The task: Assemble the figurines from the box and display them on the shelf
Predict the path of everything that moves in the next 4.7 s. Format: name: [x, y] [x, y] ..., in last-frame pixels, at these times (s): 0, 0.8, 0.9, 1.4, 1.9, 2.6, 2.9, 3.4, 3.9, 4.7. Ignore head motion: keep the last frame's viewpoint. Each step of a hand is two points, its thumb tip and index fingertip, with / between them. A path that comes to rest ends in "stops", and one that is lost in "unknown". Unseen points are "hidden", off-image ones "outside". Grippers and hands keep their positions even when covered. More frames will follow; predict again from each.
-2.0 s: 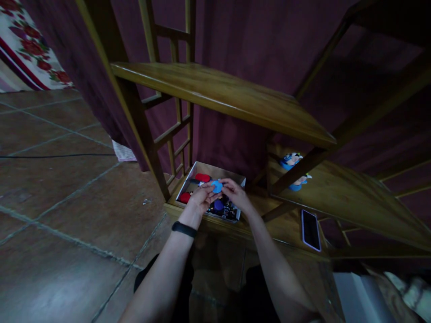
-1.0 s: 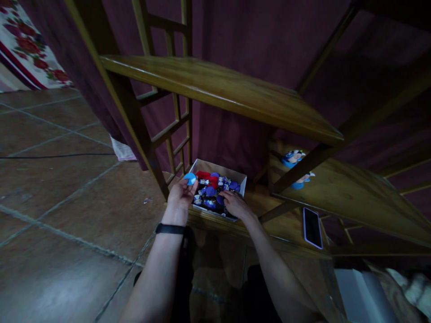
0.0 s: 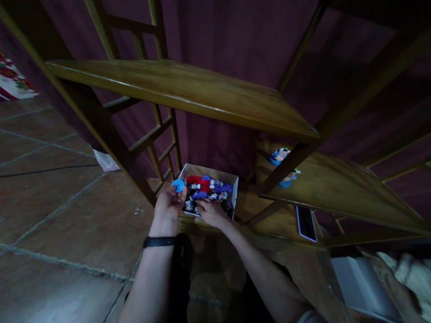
round light-blue figurine base: [178, 186] [181, 185] [180, 186] [184, 185] [198, 186] [209, 187] [210, 186] [209, 186] [209, 187] [214, 189]
left hand: [177, 189]/[176, 183] [179, 188]/[180, 183] [179, 188]/[179, 183] [183, 187]/[182, 182] [195, 187]/[196, 182] [207, 187]/[206, 185] [209, 188]/[209, 186] [212, 189]/[209, 188] [213, 190]/[209, 190] [218, 193]/[214, 193]
right hand: [197, 209]/[194, 203] [185, 219]/[185, 210] [185, 220]/[184, 212] [220, 196]/[219, 194] [221, 199]/[218, 190] [217, 185]/[218, 179] [219, 184]/[220, 179] [217, 185]/[220, 180] [216, 188]/[218, 184] [220, 191]/[221, 186]

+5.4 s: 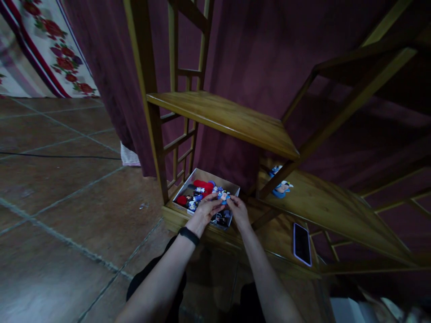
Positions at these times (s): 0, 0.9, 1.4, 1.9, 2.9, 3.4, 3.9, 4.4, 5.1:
round light-blue figurine base: [223, 201] [223, 204] [228, 209] [227, 203] hidden hidden [226, 208] stops
small white and blue figurine: [225, 196] [225, 198] [229, 202] [230, 202] [235, 208] [236, 210] [226, 202] [223, 199] [224, 199]
left hand: [224, 200]/[220, 196] [224, 201]/[222, 200] [227, 206]/[223, 204] [230, 209]/[227, 204] [227, 215]/[233, 206] [227, 217]/[234, 208] [226, 205]/[222, 204] stops
right hand: [228, 200]/[227, 197] [229, 201]/[227, 200] [233, 206]/[232, 205] [233, 207]/[232, 205] [235, 212]/[235, 204] [234, 213]/[234, 207] [227, 211]/[228, 203] [228, 207]/[229, 201] [230, 204]/[228, 202]

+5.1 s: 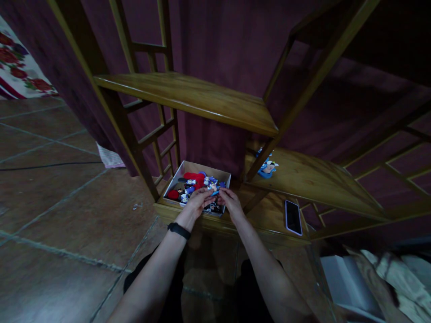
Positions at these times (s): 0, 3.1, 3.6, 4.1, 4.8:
round light-blue figurine base: [215, 193] [216, 192] [215, 192] [213, 207] [217, 234]
small white and blue figurine: [213, 188] [215, 187] [214, 187] [214, 200] [216, 228]
left hand: [214, 191]/[212, 191] [217, 193]/[213, 189] [215, 193]/[213, 190] [219, 204]/[216, 202] [219, 233]/[219, 227]

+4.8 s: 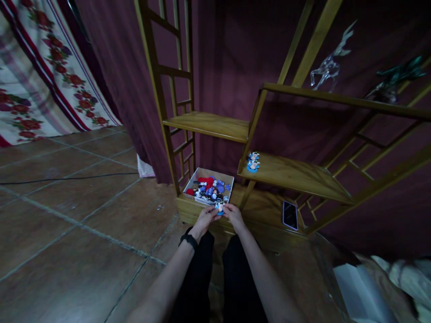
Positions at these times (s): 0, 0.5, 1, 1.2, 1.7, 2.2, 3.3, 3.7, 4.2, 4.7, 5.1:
round light-blue figurine base: [220, 213] [219, 212] [224, 215] [224, 215] [225, 215] [225, 209] [228, 216] [227, 215] [229, 216] stops
small white and blue figurine: [220, 208] [219, 206] [225, 208] [224, 208] [226, 210] [225, 206] [228, 211] [228, 209] [229, 210] stops
left hand: [221, 210]/[221, 208] [218, 208]/[218, 208] [224, 210]/[222, 209] [224, 210]/[223, 208] [226, 211]/[226, 207] [226, 213]/[221, 210] [227, 212]/[226, 209] [226, 210]/[225, 208] [228, 212]/[228, 209] stops
right hand: [222, 207]/[221, 206] [222, 208]/[222, 206] [227, 210]/[228, 209] [229, 207]/[227, 207] [229, 208]/[228, 208] [228, 209]/[230, 210] [233, 207]/[232, 210] [233, 210]/[232, 210] stops

